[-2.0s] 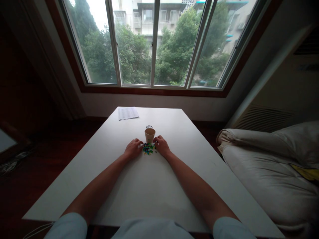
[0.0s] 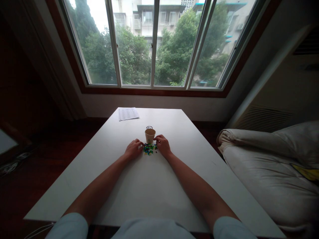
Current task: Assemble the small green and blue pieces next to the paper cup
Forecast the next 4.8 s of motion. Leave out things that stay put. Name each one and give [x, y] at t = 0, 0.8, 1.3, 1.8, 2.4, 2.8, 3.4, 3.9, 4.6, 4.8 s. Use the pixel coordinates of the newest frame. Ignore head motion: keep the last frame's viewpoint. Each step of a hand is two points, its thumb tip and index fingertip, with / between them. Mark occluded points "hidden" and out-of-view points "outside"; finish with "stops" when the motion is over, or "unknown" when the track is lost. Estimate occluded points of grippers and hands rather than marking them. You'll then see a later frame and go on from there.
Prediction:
small bead: [155, 139] [154, 131] hidden hidden hidden hidden hidden hidden hidden hidden
right hand: [158, 141]/[153, 140] [155, 138]/[152, 131] [153, 140]/[150, 133] [152, 140]/[151, 133] [161, 136]/[158, 134] [160, 136]/[158, 137] stops

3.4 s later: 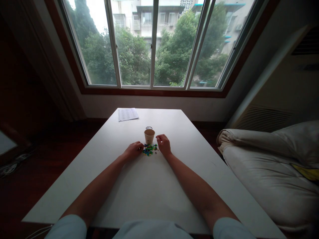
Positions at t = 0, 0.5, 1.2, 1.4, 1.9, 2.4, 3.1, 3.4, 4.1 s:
left hand: [141, 150]/[143, 150] [142, 147]/[143, 148] [141, 147]/[144, 148] [141, 147]/[145, 147] [141, 147]/[145, 147] [141, 144]/[142, 142] [139, 142]/[141, 140] [141, 145]/[144, 144] [141, 143]/[145, 142]
right hand: [159, 137]/[156, 138] [159, 138]/[156, 139] [158, 138]/[156, 139] [158, 138]/[156, 139] [158, 138]/[156, 139] [158, 138]/[156, 140] [157, 140]/[155, 141] [155, 141]/[154, 143] [154, 142]/[153, 143]

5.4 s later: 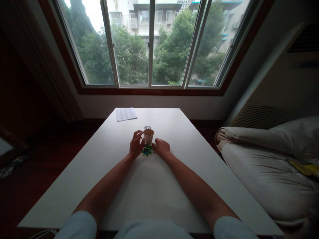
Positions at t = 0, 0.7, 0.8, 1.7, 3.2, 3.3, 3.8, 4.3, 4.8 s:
left hand: [144, 139]/[145, 133] [142, 143]/[143, 143] [143, 143]/[143, 144] [144, 145]/[145, 145] stops
right hand: [153, 144]/[156, 143] [155, 143]/[154, 144] [155, 143]/[154, 143] [150, 147]/[150, 145] [157, 139]/[154, 139] [157, 139]/[153, 139] [154, 139]/[152, 132] [155, 144]/[155, 143] [155, 144]/[155, 145]

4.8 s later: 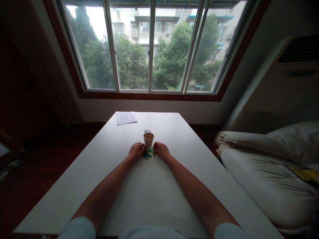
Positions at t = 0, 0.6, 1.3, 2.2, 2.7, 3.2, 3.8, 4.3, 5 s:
small bead: hidden hidden hidden [142, 145] [143, 141] [144, 136] hidden hidden hidden
left hand: [144, 148]/[145, 149] [143, 149]/[145, 149] [144, 150]/[144, 149] [143, 147]/[143, 147] [141, 144]/[144, 143] [142, 142]/[145, 135] [146, 145]/[148, 136] [142, 143]/[144, 138] [142, 147]/[144, 146]

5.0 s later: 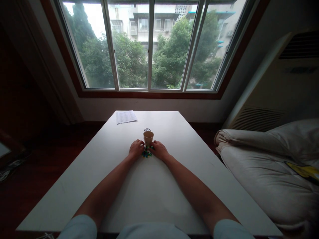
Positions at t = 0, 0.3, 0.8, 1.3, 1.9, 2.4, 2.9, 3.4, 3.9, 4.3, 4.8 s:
right hand: [149, 149]/[150, 146] [151, 149]/[150, 147] [151, 147]/[150, 147] [150, 149]/[150, 147] [149, 151]/[148, 149] [150, 149]/[149, 148] [151, 146]/[151, 147] [154, 144]/[152, 144] [154, 142]/[152, 141] stops

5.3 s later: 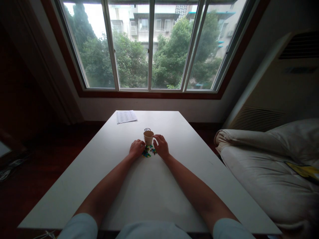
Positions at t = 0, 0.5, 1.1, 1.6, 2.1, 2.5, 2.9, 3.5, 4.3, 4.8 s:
right hand: [155, 141]/[152, 136] [152, 143]/[150, 135] [156, 143]/[159, 144] [152, 146]/[155, 146] [154, 146]/[155, 146] [153, 147]/[154, 146] [155, 146]/[155, 146] [155, 144]/[155, 145] [156, 143]/[154, 142] [156, 142]/[153, 141]

